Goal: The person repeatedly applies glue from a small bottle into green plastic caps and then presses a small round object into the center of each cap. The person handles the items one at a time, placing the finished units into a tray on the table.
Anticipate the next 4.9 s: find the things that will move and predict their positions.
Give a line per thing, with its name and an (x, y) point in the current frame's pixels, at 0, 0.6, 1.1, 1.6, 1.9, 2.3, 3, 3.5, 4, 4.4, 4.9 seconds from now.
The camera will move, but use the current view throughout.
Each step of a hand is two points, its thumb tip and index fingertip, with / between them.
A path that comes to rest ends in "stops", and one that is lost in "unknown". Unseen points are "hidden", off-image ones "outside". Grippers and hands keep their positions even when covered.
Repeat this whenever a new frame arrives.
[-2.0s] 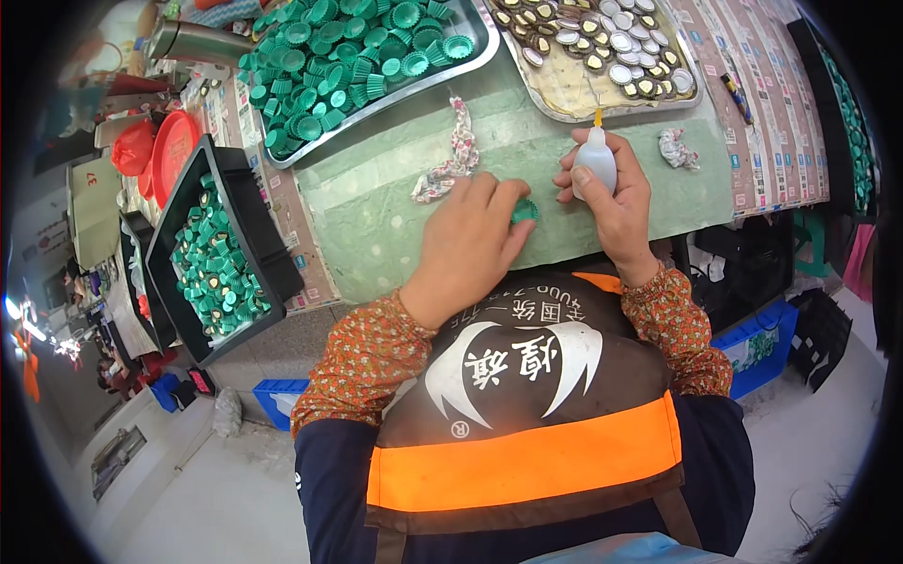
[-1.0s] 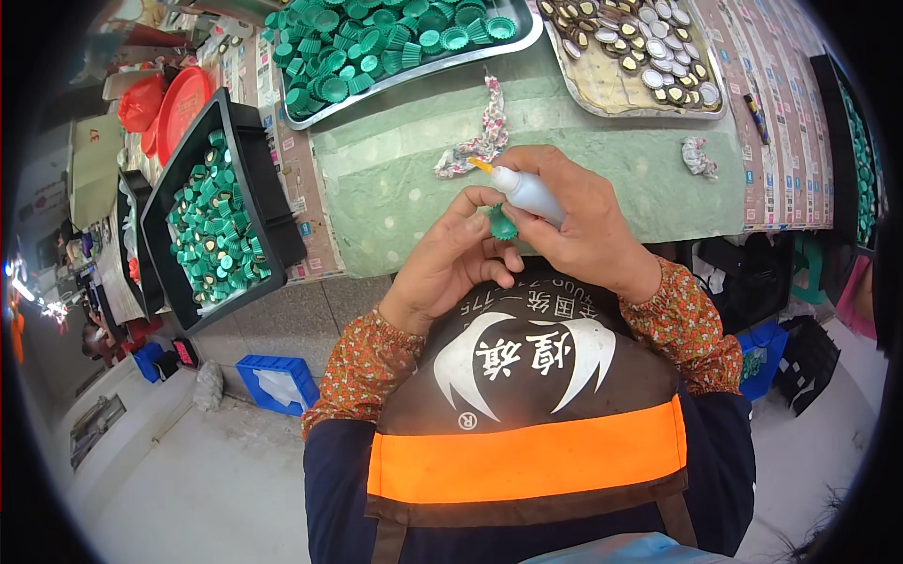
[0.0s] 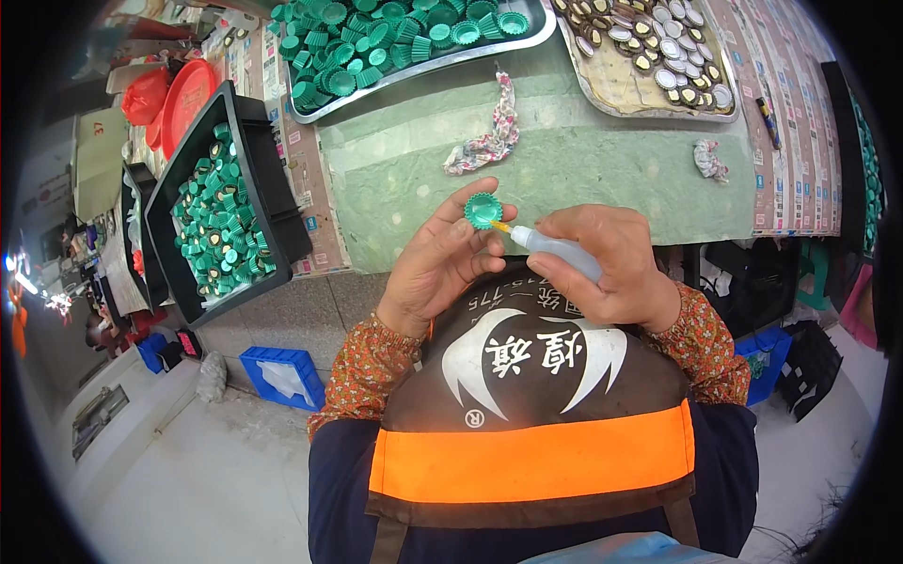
small white glue bottle with yellow nozzle: (564, 255) (560, 258) (569, 219) (571, 200) (571, 169) (565, 169) (545, 170) (558, 167) stops
green fluted plastic cap: (483, 211) (485, 214) (471, 217) (446, 211) (444, 181) (480, 172) (462, 183) (461, 192) (469, 199) (482, 206) (493, 209)
left hand: (462, 220)/(487, 180) (469, 225)/(490, 187) (451, 222)/(471, 206) (458, 231)/(434, 196) (455, 200)/(432, 166) (488, 192)/(476, 155) (468, 205)/(458, 164) (454, 210)/(458, 165) (460, 212)/(469, 172) (473, 216)/(486, 180) (474, 219)/(500, 182)
right hand: (538, 264)/(547, 236) (535, 266)/(542, 243) (552, 226)/(557, 200) (559, 201)/(559, 178) (561, 164)/(561, 142) (565, 166)/(565, 145) (562, 148)/(561, 129) (643, 68)/(652, 57) (641, 175)/(630, 168) (657, 182)/(653, 157) (628, 192)/(633, 162)

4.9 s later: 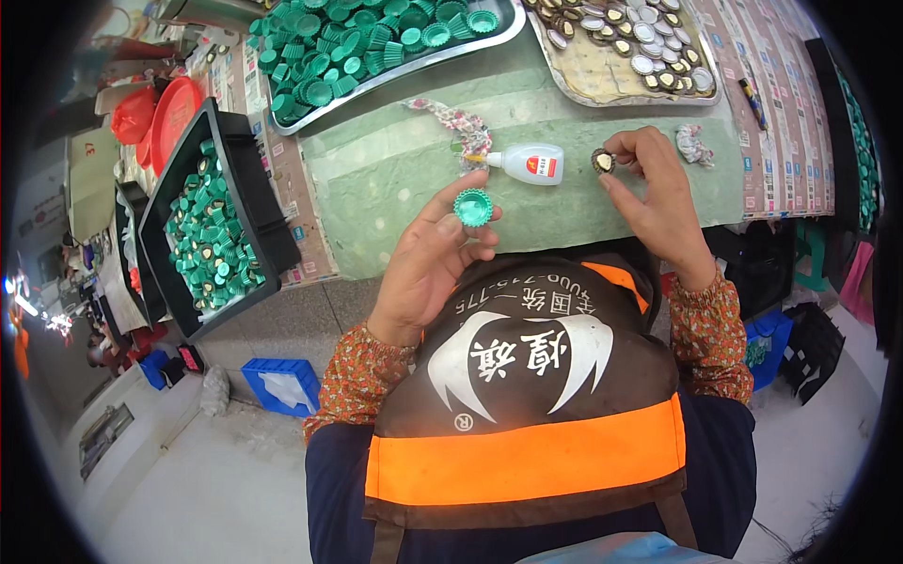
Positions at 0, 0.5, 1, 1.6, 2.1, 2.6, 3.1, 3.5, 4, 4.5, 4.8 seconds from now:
small white glue bottle with yellow nozzle: (532, 164) (532, 164) (532, 164) (532, 164) (532, 164) (532, 164) (523, 164) (532, 167) (523, 171) (492, 199) (506, 193)
green fluted plastic cap: (473, 207) (480, 218) (485, 222) (488, 222) (484, 230) (334, 203) hidden hidden hidden hidden hidden
round brown and gold insert: (604, 161) (491, 222) (493, 224) (493, 223) (484, 234) (332, 207) hidden hidden hidden hidden hidden
handful of green plastic caps: hidden hidden hidden hidden hidden hidden hidden (324, 60) (343, 63) (364, 130) (348, 130)
twisted floral cloth rag: (467, 128) (467, 128) (467, 128) (467, 128) (467, 128) (467, 128) (467, 128) (467, 128) (467, 128) (485, 145) (483, 154)
left hand: (453, 218)/(480, 181) (465, 227)/(482, 189) (471, 231)/(486, 193) (482, 233)/(492, 195) (485, 236)/(480, 211) (315, 219)/(317, 190) (345, 111)/(326, 75) (401, 60)/(364, 17) (380, 72)/(365, 52) (388, 141)/(387, 119) (394, 172)/(378, 124)
right hand: (611, 183)/(613, 151) (511, 246)/(500, 201) (513, 241)/(497, 203) (511, 242)/(504, 213) (502, 246)/(504, 218) (515, 233)/(513, 218) (544, 190)/(521, 143) (550, 187)/(526, 145) (532, 189)/(507, 146) (511, 212)/(485, 170) (513, 210)/(498, 165)

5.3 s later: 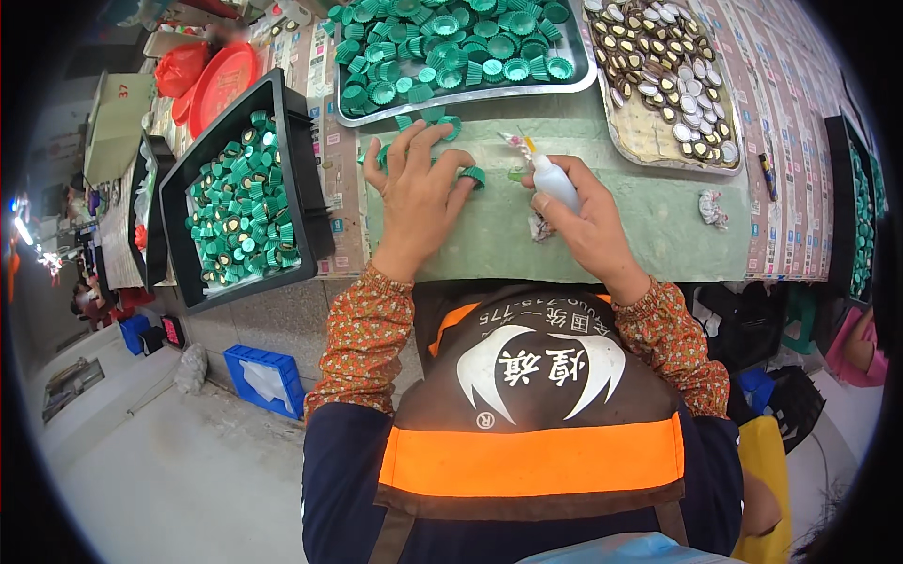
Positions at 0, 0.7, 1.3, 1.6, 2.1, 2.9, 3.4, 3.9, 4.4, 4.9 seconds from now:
small white glue bottle with yellow nozzle: (556, 186) (576, 213) (600, 276) (591, 282) (587, 282) (588, 269) (588, 264) (587, 233) (601, 231) (601, 231)
green fluted plastic cap: (473, 176) (534, 231) (515, 237) (517, 240) (516, 241) (498, 244) (496, 247) (489, 240) stops
left hand: (466, 179)/(467, 166) (532, 249)/(534, 213) (511, 255)/(511, 212) (513, 262)/(512, 216) (516, 263)/(510, 223) (500, 258)/(495, 229) (498, 268)/(492, 232) (492, 263)/(479, 222) stops
right hand: (538, 199)/(536, 169) (542, 219)/(542, 204) (569, 295)/(579, 248) (559, 296)/(569, 264) (558, 291)/(567, 266) (562, 277)/(569, 254) (564, 271)/(572, 249) (587, 220)/(591, 214) (621, 193)/(625, 188) (678, 126)/(682, 118)

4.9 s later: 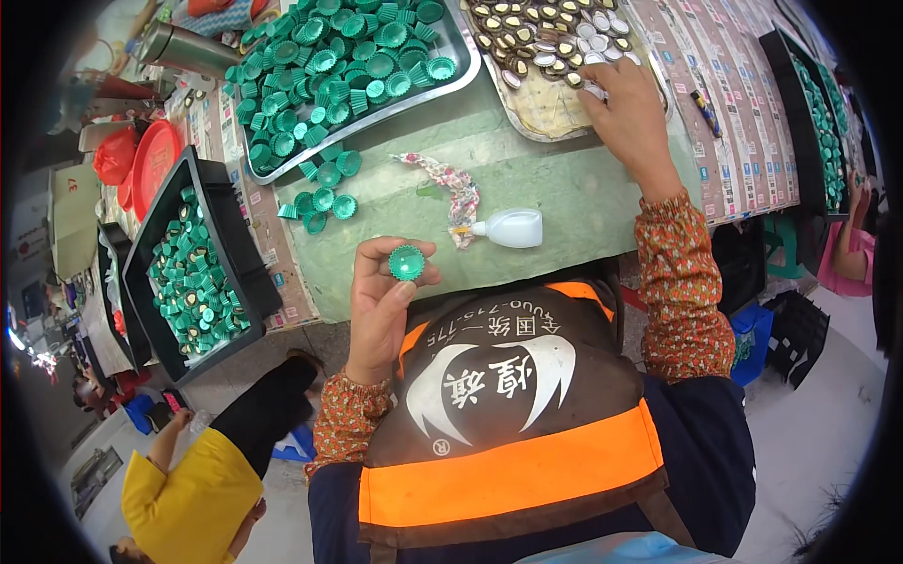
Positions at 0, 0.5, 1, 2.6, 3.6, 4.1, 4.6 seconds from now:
green fluted plastic cap: (406, 262) (409, 261) (426, 255) (446, 266) (445, 268) (448, 268) (457, 274)
round brown and gold insert: (594, 89) (563, 141) (576, 188) (453, 266) (451, 270) (454, 274) (458, 279)
left hand: (410, 285)/(399, 242) (404, 282)/(407, 239) (417, 273)/(425, 233) (438, 282)/(442, 243) (447, 285)/(449, 246) (450, 282)/(447, 250) (452, 286)/(447, 259)
right hand: (589, 88)/(592, 78) (583, 143)/(577, 130) (597, 194)/(595, 169) (472, 283)/(459, 247) (471, 292)/(460, 257) (471, 293)/(461, 259) (469, 286)/(469, 262)

